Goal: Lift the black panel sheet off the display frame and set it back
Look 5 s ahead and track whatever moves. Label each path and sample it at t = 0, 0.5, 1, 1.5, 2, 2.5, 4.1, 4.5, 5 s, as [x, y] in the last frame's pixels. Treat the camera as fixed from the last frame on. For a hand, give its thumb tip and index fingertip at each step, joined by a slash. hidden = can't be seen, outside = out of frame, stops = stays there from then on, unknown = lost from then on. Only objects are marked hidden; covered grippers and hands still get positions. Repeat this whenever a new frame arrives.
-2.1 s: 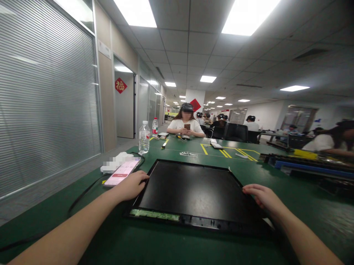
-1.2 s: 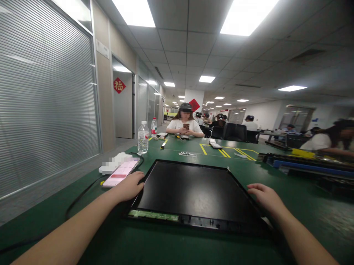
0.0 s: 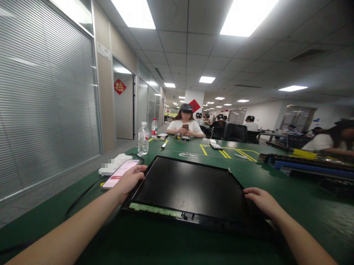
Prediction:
black panel sheet: [193, 186] [194, 184] [194, 185] [194, 186] [193, 185] [196, 179] [275, 177] [276, 179] [273, 178]
left hand: [145, 178]/[148, 168] [148, 177]/[147, 167] [149, 183]/[155, 175] [155, 177]/[151, 181] [155, 174]/[152, 178] [155, 169]/[155, 169] [144, 183]/[150, 178] stops
right hand: [248, 195]/[244, 193] [247, 195]/[244, 193] [248, 194]/[244, 193] [247, 194]/[243, 192] [247, 194]/[243, 191] [247, 186]/[246, 187] [299, 190]/[306, 189] [287, 190]/[297, 191] [279, 188]/[285, 188]

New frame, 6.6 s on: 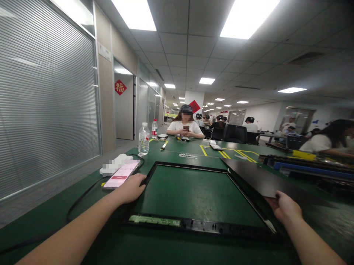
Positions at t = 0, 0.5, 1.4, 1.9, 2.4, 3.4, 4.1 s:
black panel sheet: [267, 179] [266, 178] [256, 174] [229, 176] [198, 178] [192, 180] [194, 184]
left hand: [145, 185]/[148, 177] [145, 184]/[148, 179] [146, 183]/[148, 174] [149, 164]/[153, 167] [149, 168]/[153, 163] [152, 169]/[153, 164] [156, 174]/[156, 169]
right hand: [275, 192]/[278, 191] [274, 192]/[277, 190] [274, 184]/[277, 182] unknown

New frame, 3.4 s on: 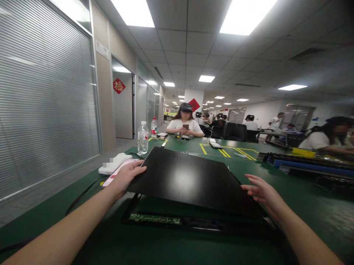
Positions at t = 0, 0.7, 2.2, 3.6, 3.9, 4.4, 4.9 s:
black panel sheet: [190, 177] [192, 182] [193, 185] stops
left hand: [149, 167]/[151, 162] [153, 172]/[154, 167] [155, 178]/[156, 174] [154, 179]/[155, 174] stops
right hand: [248, 178]/[245, 175] [248, 179]/[246, 179] [245, 183]/[245, 182] [246, 188]/[244, 185] [247, 189]/[245, 186] stops

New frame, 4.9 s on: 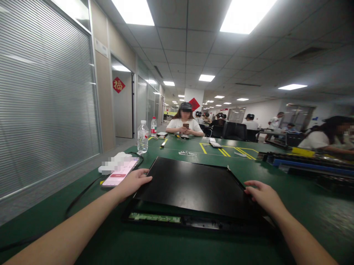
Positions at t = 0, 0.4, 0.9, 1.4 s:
right hand: [248, 189]/[245, 185] [248, 189]/[244, 185] [250, 189]/[247, 190] [248, 192]/[246, 196]

